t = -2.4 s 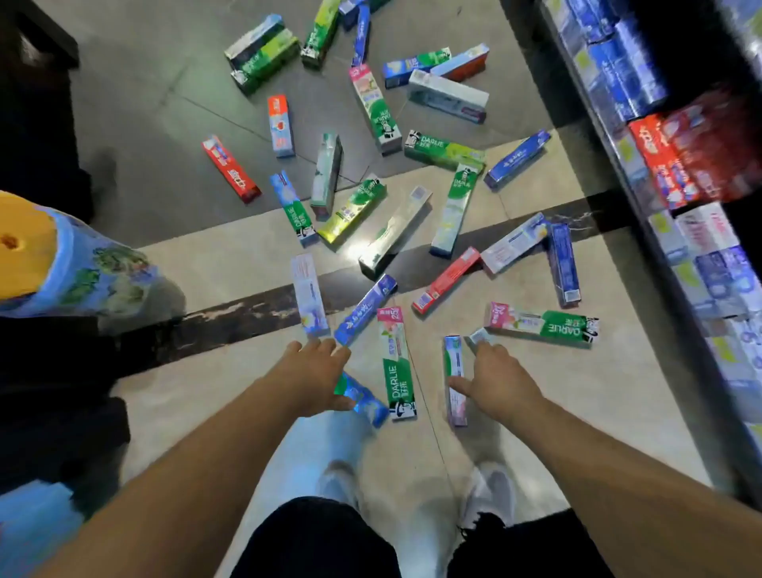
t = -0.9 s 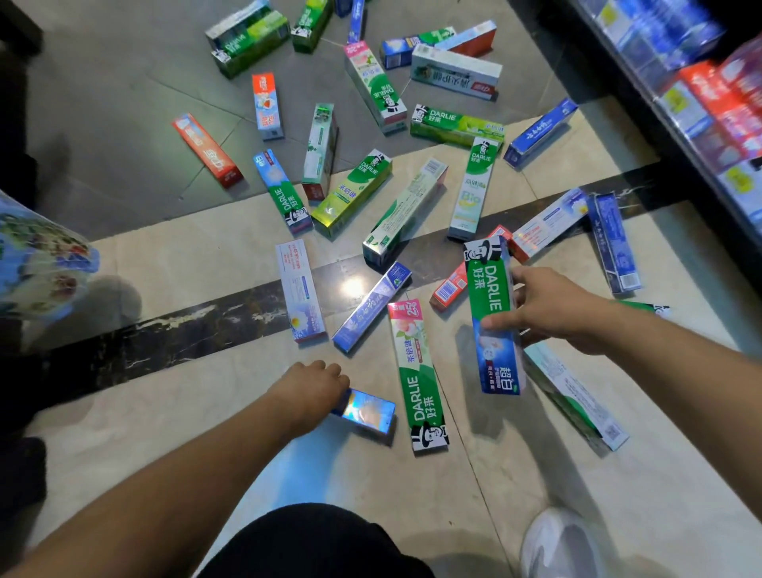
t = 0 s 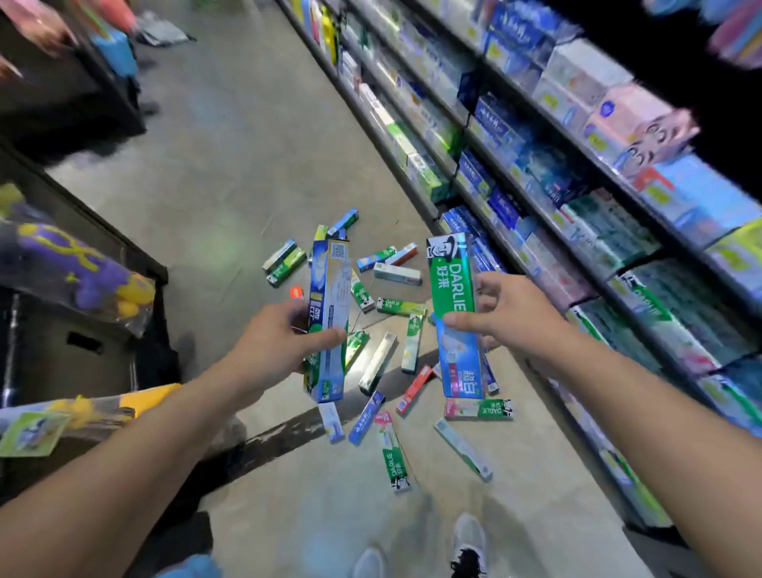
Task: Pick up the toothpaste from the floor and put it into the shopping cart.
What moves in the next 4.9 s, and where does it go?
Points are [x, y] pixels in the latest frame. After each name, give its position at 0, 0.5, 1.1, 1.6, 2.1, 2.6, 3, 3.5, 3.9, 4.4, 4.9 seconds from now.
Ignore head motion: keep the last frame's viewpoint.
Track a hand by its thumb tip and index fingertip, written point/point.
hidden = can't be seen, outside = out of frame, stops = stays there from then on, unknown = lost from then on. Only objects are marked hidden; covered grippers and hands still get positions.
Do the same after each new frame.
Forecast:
blue and green toothpaste box: [329, 313] [497, 147] hidden hidden hidden hidden hidden outside outside outside hidden
green and blue Darlie toothpaste box: [455, 316] outside hidden hidden hidden hidden hidden outside outside outside hidden
left hand: [349, 333]/[341, 319] [537, 194]/[498, 188] unknown
right hand: [444, 327]/[448, 301] [728, 307]/[751, 260] unknown

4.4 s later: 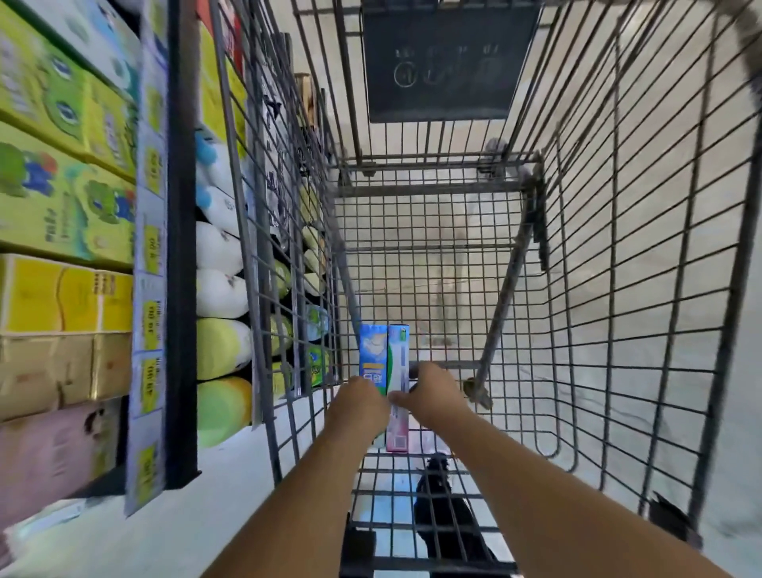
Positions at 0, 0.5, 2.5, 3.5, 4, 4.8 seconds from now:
blue and green toothpaste box: [374, 372] [362, 390] stops
green and blue Darlie toothpaste box: [398, 387] [421, 477] hidden hidden hidden hidden
left hand: [381, 396]/[361, 393] [454, 294]/[378, 258] unknown
right hand: [390, 397]/[405, 381] [543, 292]/[551, 266] unknown

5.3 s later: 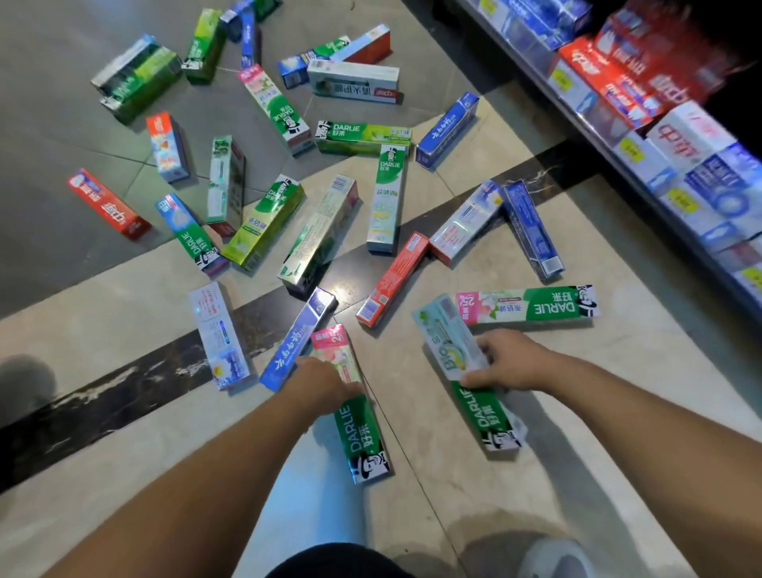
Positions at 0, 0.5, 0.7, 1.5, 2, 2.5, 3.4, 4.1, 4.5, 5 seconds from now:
pink and green Darlie toothpaste box: [351, 403] [336, 372] [304, 264] hidden hidden hidden hidden hidden hidden hidden
light blue and green Darlie Bio toothpaste box: [469, 373] [475, 335] [518, 295] hidden hidden hidden hidden hidden hidden hidden
left hand: [359, 383]/[312, 373] [358, 378]/[323, 367] [341, 284]/[297, 271] unknown
right hand: [460, 383]/[468, 367] [464, 351]/[470, 329] [510, 319]/[526, 290] unknown

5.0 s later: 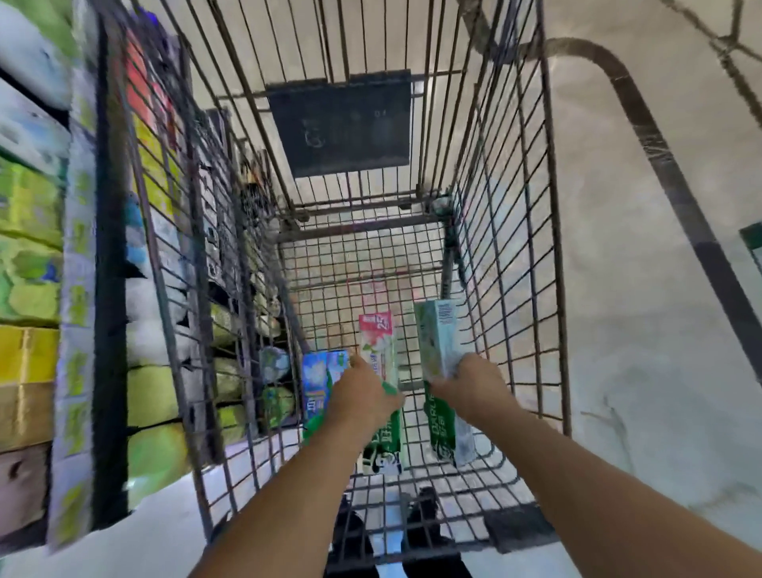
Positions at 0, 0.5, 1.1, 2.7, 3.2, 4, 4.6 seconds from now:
light blue and green Darlie Bio toothpaste box: [444, 381] [411, 390] [395, 392] [395, 392] hidden hidden hidden
left hand: [402, 391]/[352, 357] [391, 399]/[351, 372] [370, 389]/[342, 381] unknown
right hand: [429, 383]/[443, 382] [394, 390]/[410, 396] [390, 384]/[404, 378] unknown

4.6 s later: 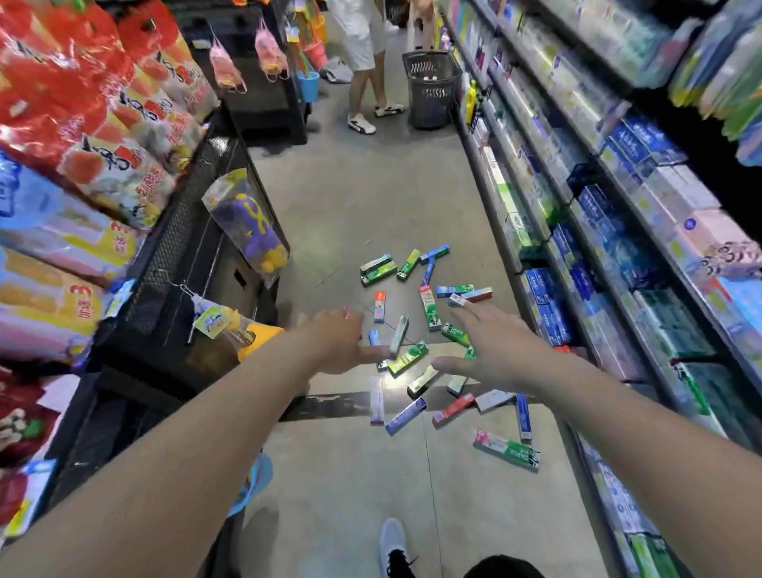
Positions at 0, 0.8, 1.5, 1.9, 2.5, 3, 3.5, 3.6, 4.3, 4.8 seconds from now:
pale blue and white toothpaste box: [376, 400] [376, 400] [376, 400] [376, 400] [377, 396] [393, 333] [426, 199] [435, 180] [588, 222] outside
red toothpaste box: [454, 409] [454, 409] [454, 409] [451, 410] [441, 388] [444, 345] [487, 227] [499, 211] [724, 316] hidden
left hand: [390, 349]/[358, 317] [401, 341]/[386, 328] [389, 396]/[382, 373] [387, 399]/[378, 375] [384, 396]/[366, 377] [400, 335]/[390, 322] [442, 200]/[425, 195] [449, 184]/[434, 172] [612, 238]/[596, 203] outside
right hand: [432, 360]/[451, 304] [441, 350]/[453, 334] [438, 403]/[461, 398] [440, 411]/[472, 403] [433, 394]/[448, 386] [435, 353]/[450, 343] [473, 241]/[492, 223] [482, 222]/[504, 204] [666, 315]/[740, 309] unknown

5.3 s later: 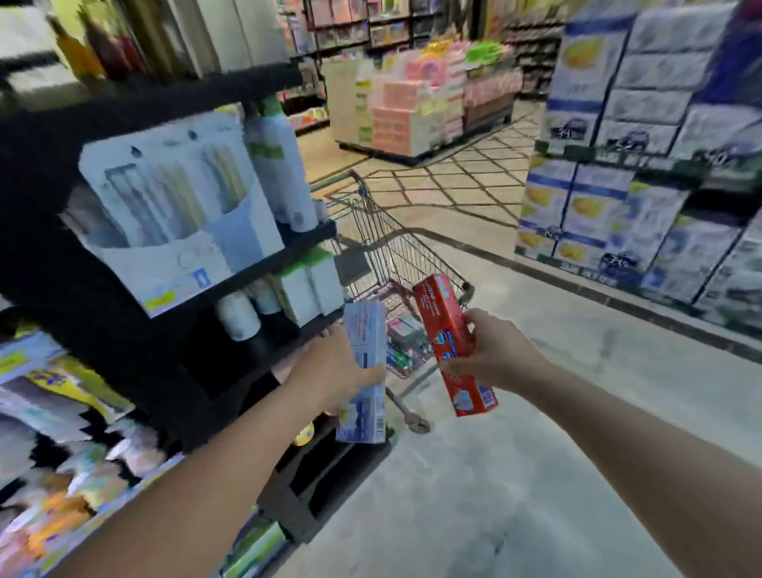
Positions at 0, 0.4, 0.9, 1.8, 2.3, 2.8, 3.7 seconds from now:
pale blue and white toothpaste box: [363, 372] [410, 284] [427, 234] [402, 251] [420, 296] [428, 311] [419, 302]
red toothpaste box: [455, 346] [473, 268] [482, 225] [430, 240] [429, 286] [436, 306] [425, 298]
left hand: [387, 368]/[348, 345] [431, 281]/[402, 270] [440, 233]/[423, 230] [410, 249]/[391, 253] [426, 293]/[413, 301] [429, 315]/[430, 316] [406, 300]/[403, 305]
right hand: [438, 367]/[454, 327] [457, 282]/[476, 258] [469, 233]/[484, 218] [427, 246]/[430, 237] [430, 290]/[429, 284] [436, 306]/[438, 304] [420, 294]/[420, 295]

